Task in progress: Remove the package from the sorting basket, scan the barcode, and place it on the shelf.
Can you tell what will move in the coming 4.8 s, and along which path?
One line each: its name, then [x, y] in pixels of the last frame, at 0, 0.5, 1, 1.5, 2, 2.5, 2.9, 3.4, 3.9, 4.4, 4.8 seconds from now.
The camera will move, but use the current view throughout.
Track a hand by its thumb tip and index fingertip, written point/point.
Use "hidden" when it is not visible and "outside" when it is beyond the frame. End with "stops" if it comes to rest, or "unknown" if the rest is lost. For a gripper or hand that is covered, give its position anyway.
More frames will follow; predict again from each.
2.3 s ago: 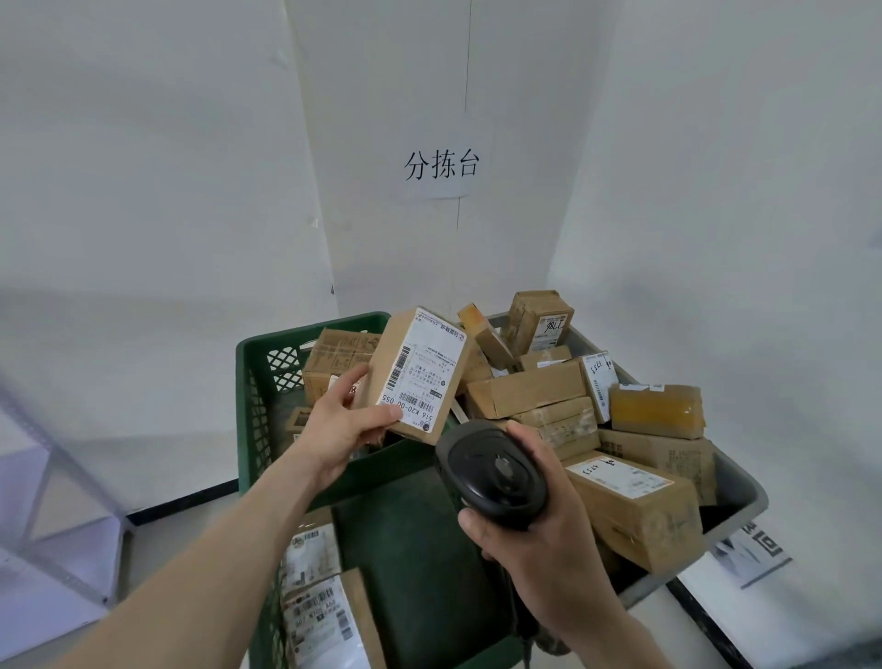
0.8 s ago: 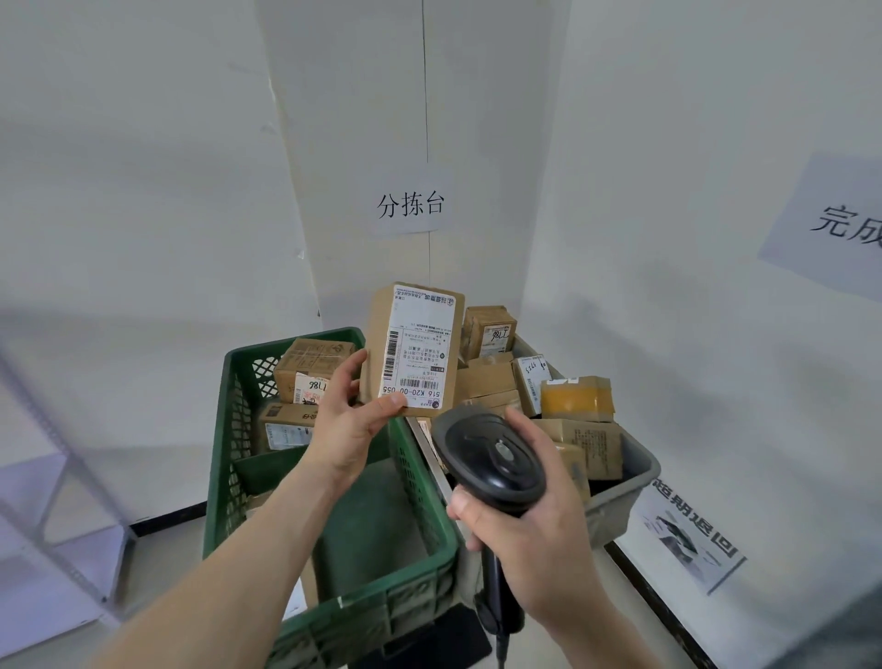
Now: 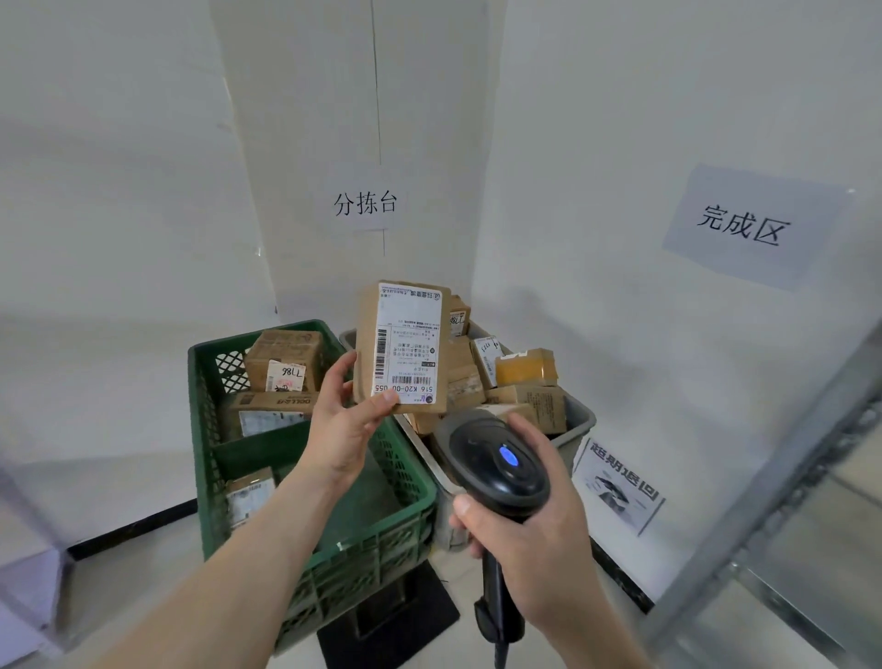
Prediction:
black handheld barcode scanner: [496, 473] [619, 533] outside hidden hidden hidden hidden hidden hidden hidden hidden
tall cardboard box with white label: [404, 346] [509, 388] [858, 502] outside hidden hidden hidden hidden hidden hidden hidden
left hand: [404, 404]/[366, 355] [483, 442]/[467, 387] [810, 566]/[775, 493] outside unknown
right hand: [452, 521]/[495, 425] [555, 555]/[634, 478] outside unknown

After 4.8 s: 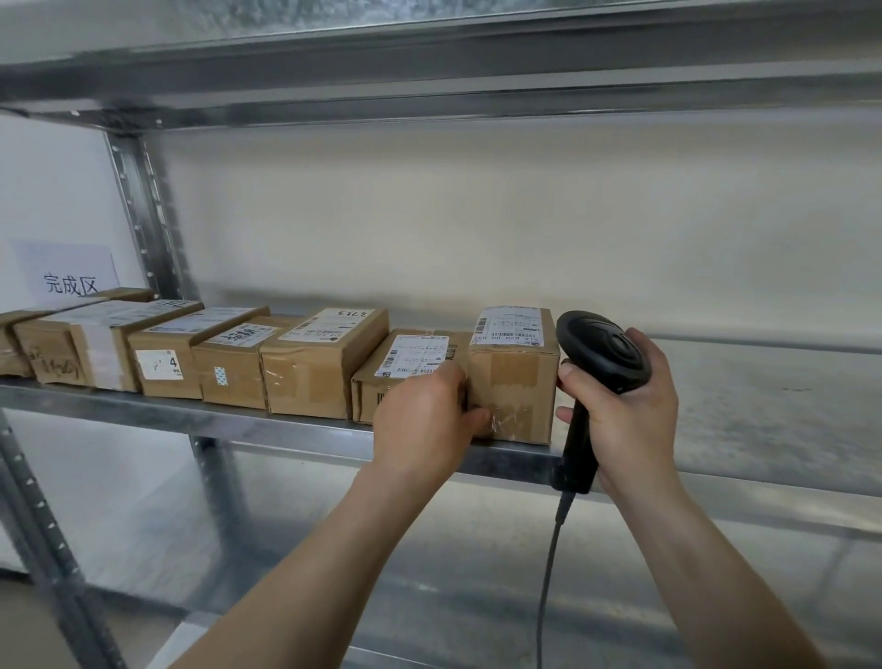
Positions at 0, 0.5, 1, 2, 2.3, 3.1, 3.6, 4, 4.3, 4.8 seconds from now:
black handheld barcode scanner: [601, 360] [550, 444] [177, 607] outside outside outside outside outside outside outside
left hand: [486, 403]/[459, 390] [409, 476]/[373, 418] [6, 649]/outside outside outside outside outside outside outside outside
right hand: [563, 368]/[619, 327] [491, 467]/[566, 387] [113, 663]/[196, 526] outside outside outside outside outside outside outside

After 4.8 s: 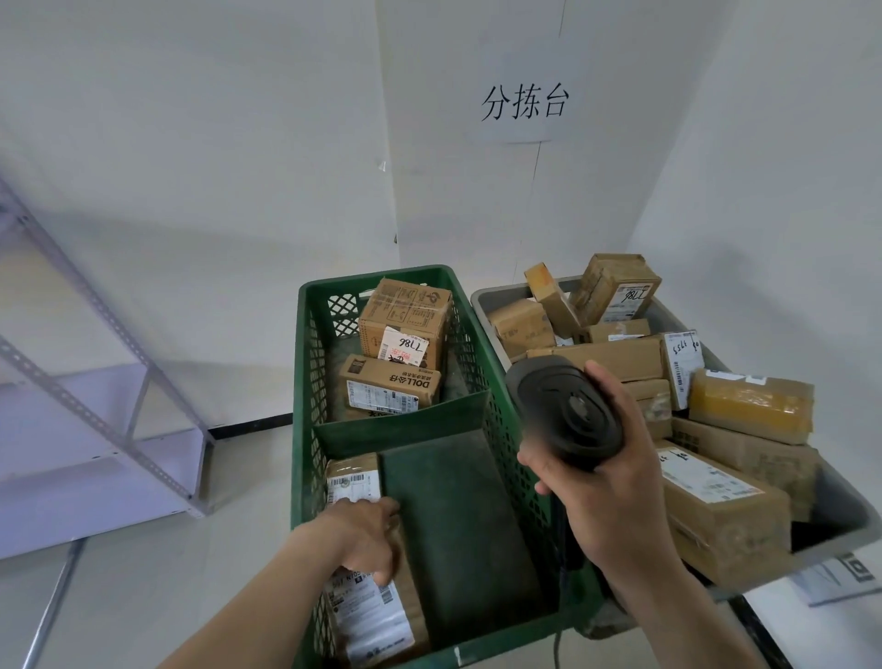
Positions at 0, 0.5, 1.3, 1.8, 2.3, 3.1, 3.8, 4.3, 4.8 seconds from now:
black handheld barcode scanner: [566, 419] [571, 415] [567, 419] [598, 447] [875, 614] hidden hidden hidden hidden
cardboard box with orange-edged label: [373, 596] [377, 595] [407, 502] [502, 350] [742, 429] outside outside hidden hidden
left hand: [383, 583]/[395, 505] [383, 585]/[410, 498] [401, 520]/[406, 471] [458, 355]/[453, 325] [653, 376]/[646, 335] outside outside unknown
right hand: [517, 455]/[570, 370] [521, 445]/[577, 366] [515, 447]/[572, 373] [539, 485]/[606, 389] [767, 653]/outside unknown

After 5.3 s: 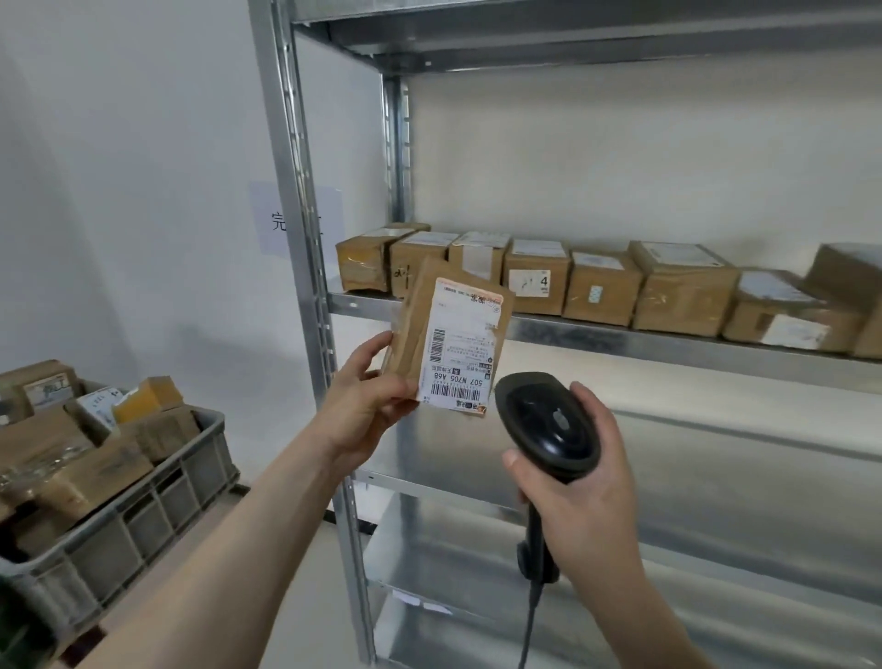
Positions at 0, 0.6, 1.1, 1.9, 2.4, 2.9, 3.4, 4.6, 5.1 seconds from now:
black handheld barcode scanner: [547, 435] outside outside outside outside outside outside [184, 457] [5, 429]
cardboard box with orange-edged label: [449, 338] [777, 357] outside outside outside outside outside hidden hidden
left hand: [418, 394]/[403, 340] [699, 388]/[695, 359] outside outside outside outside outside outside outside
right hand: [497, 455]/[564, 384] [814, 432]/outside outside outside outside outside outside [113, 517]/[202, 397] outside

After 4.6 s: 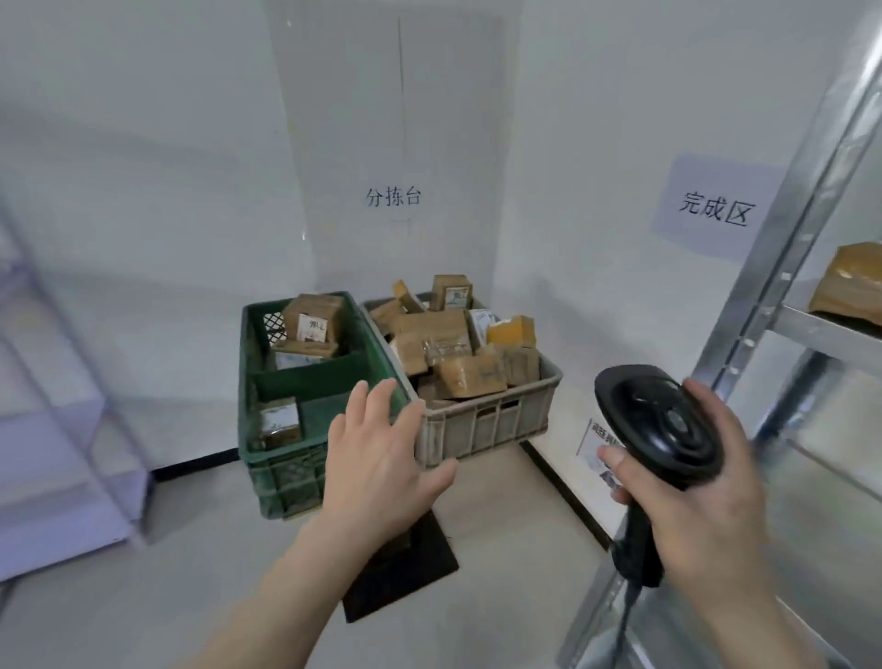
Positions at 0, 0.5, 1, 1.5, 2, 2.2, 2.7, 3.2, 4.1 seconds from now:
black handheld barcode scanner: [659, 435] [484, 324] [399, 309] [354, 304] [363, 311] [368, 312] [371, 317] [381, 316] [411, 307]
small taped cardboard box: [280, 422] [277, 407] [276, 400] [275, 395] [276, 404] [290, 402] [333, 426] [365, 427] [374, 299]
left hand: [455, 458]/[419, 401] [373, 378]/[338, 351] [327, 370]/[302, 353] [312, 408]/[290, 402] [305, 420]/[293, 404] [312, 417]/[295, 399] [329, 428]/[312, 431] [347, 437]/[351, 424] [372, 327]/[355, 299]
right hand: [599, 457]/[679, 379] [454, 345]/[488, 291] [377, 327]/[400, 286] [338, 323]/[355, 290] [347, 329]/[364, 295] [351, 329]/[371, 297] [354, 333]/[374, 302] [363, 330]/[385, 301] [390, 324]/[411, 288]

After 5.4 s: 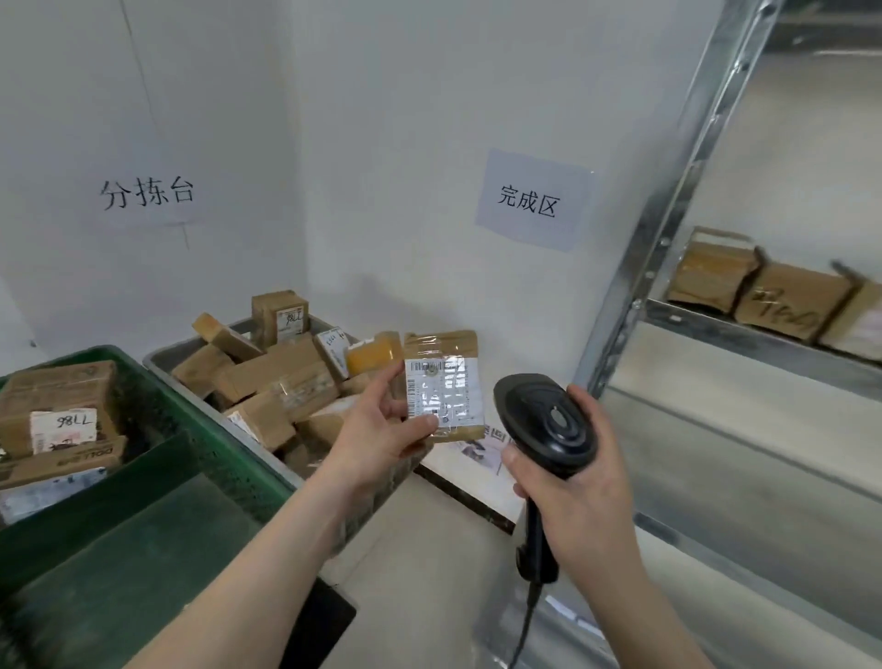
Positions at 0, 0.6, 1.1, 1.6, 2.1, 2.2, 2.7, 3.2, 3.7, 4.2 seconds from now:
black handheld barcode scanner: [546, 433] outside outside outside outside outside hidden hidden outside outside
small taped cardboard box: [444, 385] [851, 487] outside outside outside outside outside outside outside outside
left hand: [434, 424]/[406, 365] [835, 518]/[810, 451] outside outside outside outside outside outside outside outside
right hand: [492, 450]/[557, 380] outside outside outside outside outside unknown

